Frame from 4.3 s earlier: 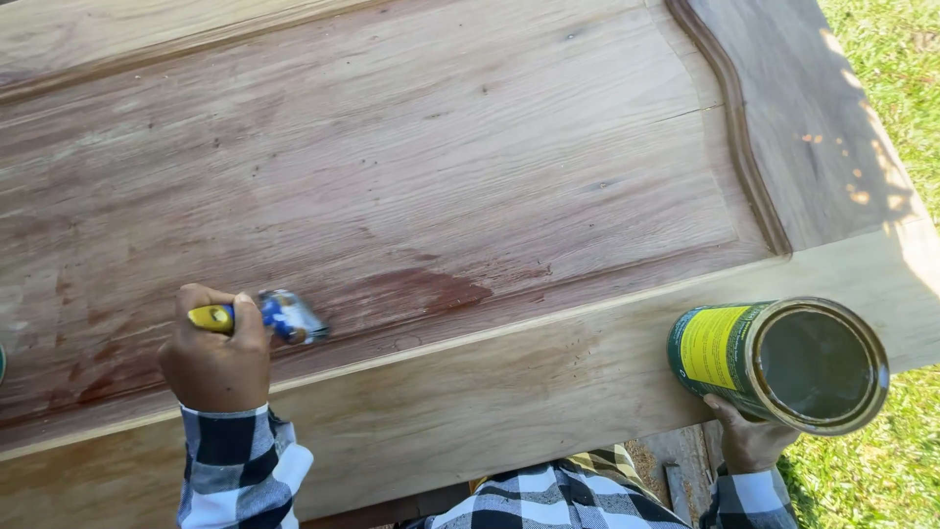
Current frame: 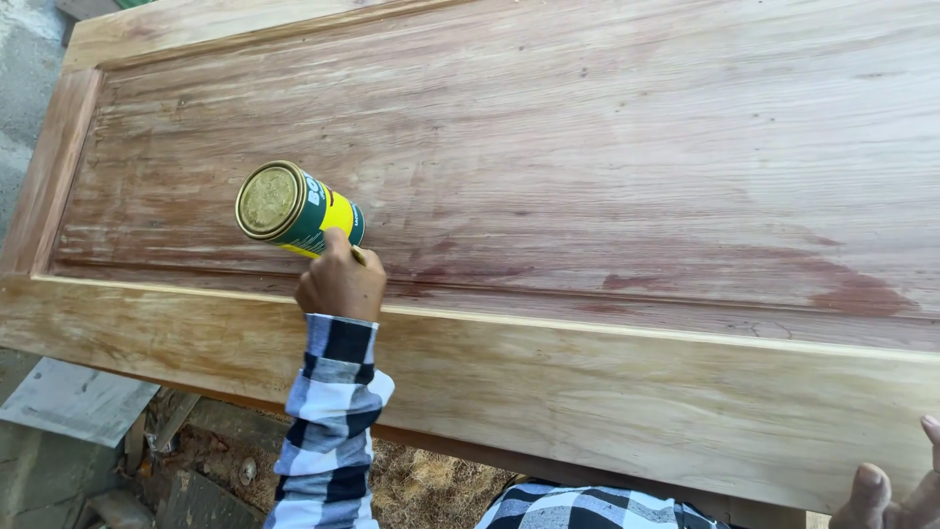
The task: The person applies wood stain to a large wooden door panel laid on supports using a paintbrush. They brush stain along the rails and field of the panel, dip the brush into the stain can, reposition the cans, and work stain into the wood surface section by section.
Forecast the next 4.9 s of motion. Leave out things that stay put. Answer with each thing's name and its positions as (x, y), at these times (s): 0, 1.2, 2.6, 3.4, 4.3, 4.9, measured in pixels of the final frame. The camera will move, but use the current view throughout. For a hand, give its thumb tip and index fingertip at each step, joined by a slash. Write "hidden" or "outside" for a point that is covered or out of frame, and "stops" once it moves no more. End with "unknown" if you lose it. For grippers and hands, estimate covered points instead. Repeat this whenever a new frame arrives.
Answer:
paintbrush with blue and yellow handle: (354, 254) (651, 272) (499, 276) (483, 296) (453, 319) (681, 312)
left hand: (357, 246)/(342, 245) (621, 253)/(624, 249) (483, 271)/(484, 271) (465, 298)/(464, 297) (451, 324)/(449, 333) (665, 304)/(659, 312)
right hand: (878, 462)/(927, 419) (861, 456)/(912, 419) (866, 450)/(894, 417) (873, 442)/(895, 410) (871, 445)/(887, 405) outside

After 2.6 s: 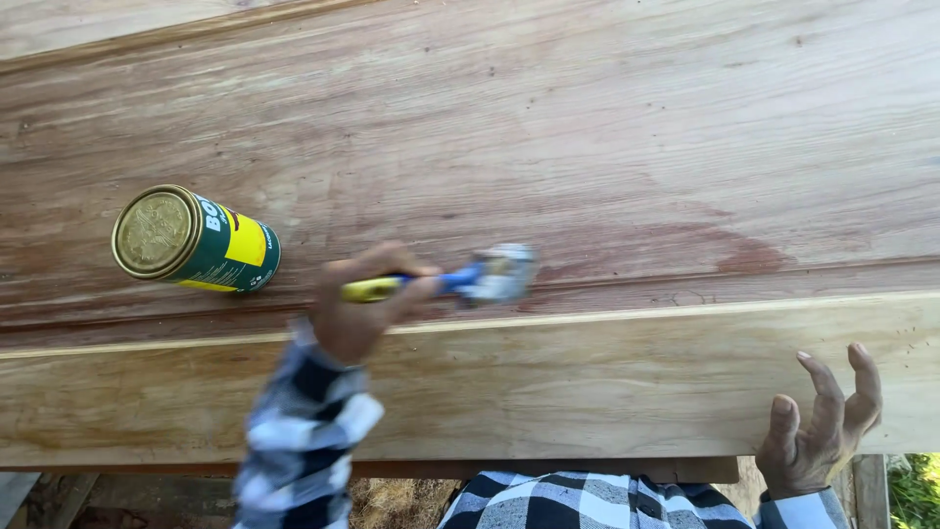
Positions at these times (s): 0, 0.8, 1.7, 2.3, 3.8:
paintbrush with blue and yellow handle: (448, 281) (430, 304) (401, 331) (622, 295) (614, 260)
left hand: (431, 277)/(431, 277) (412, 308)/(411, 308) (400, 337)/(399, 347) (607, 289)/(603, 298) (601, 243)/(589, 247)
right hand: (786, 396)/(800, 363) (790, 388)/(800, 357) (789, 391)/(793, 354) (880, 397)/(889, 360) (924, 394)/(939, 359)

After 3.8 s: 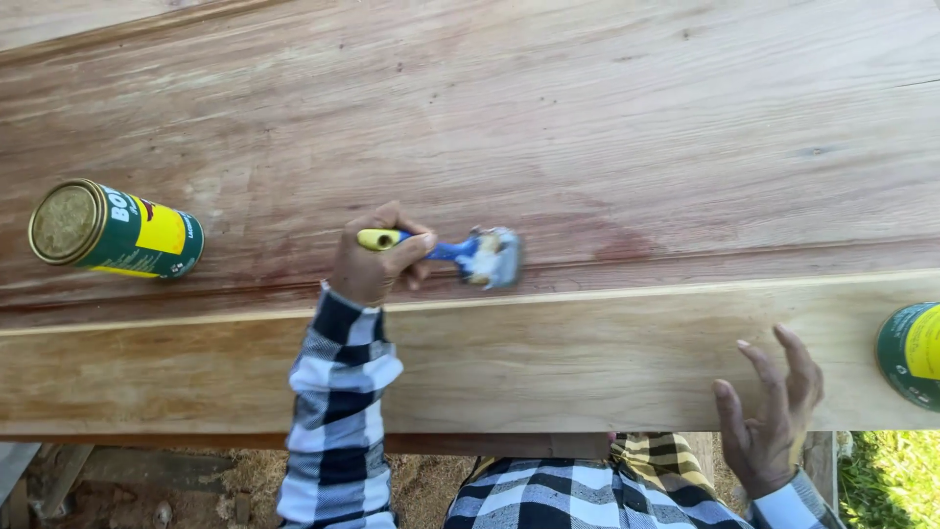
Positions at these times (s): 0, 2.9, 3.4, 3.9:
paintbrush with blue and yellow handle: (445, 251) (208, 297) (330, 284) (234, 284)
left hand: (429, 235)/(422, 239) (215, 287)/(205, 282) (320, 274)/(320, 278) (255, 291)/(256, 290)

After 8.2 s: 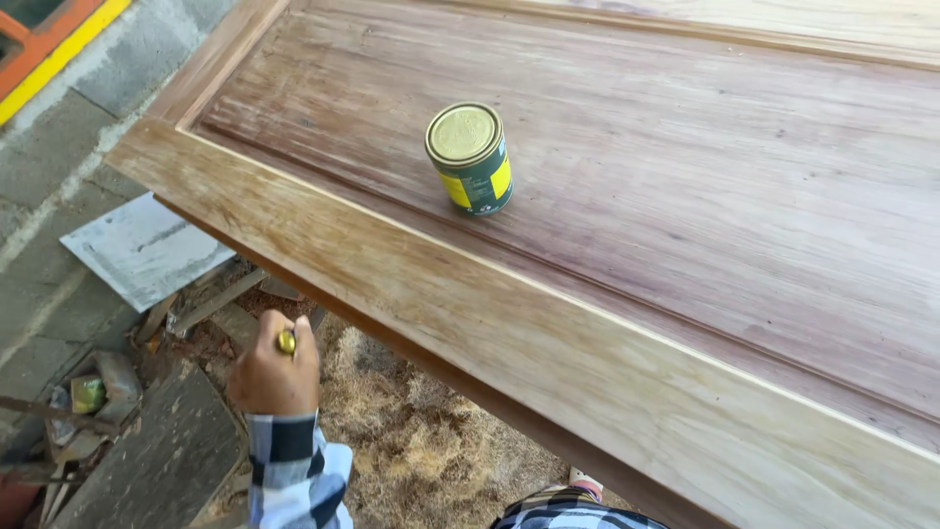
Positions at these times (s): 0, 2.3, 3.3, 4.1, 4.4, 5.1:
paintbrush with blue and yellow handle: (286, 341) hidden hidden hidden outside outside

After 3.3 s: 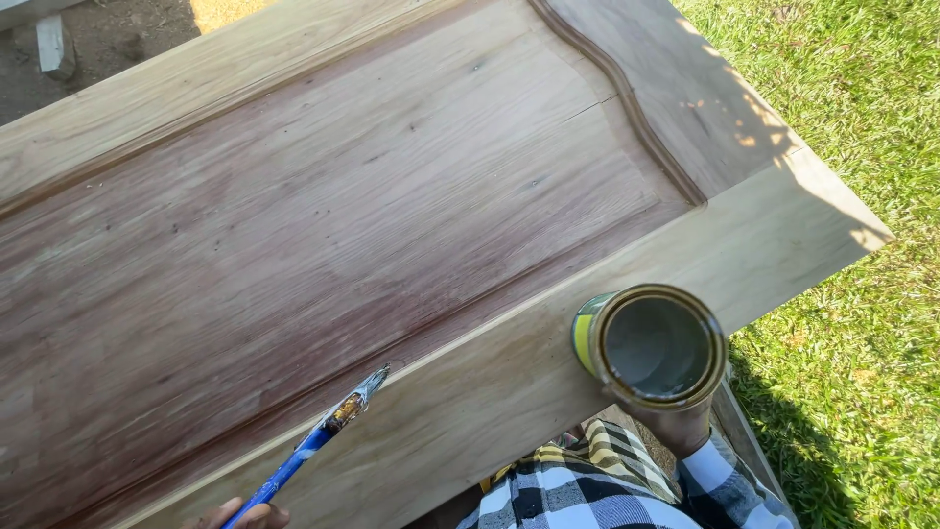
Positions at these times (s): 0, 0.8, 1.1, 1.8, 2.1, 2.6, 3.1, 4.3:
paintbrush with blue and yellow handle: hidden hidden (290, 460) (420, 418) outside (240, 512) (330, 504) (620, 377)
open green and yellow stain can: (651, 345) (614, 369) (617, 369) (641, 351) (641, 343) (631, 359) (605, 385) (633, 381)
right hand: (613, 390)/(660, 330) (649, 379)/(660, 331) (654, 372)/(645, 331) (605, 414)/(632, 350) (609, 414)/(628, 361) (594, 418)/(626, 347) (582, 434)/(656, 348) (573, 427)/(625, 359)

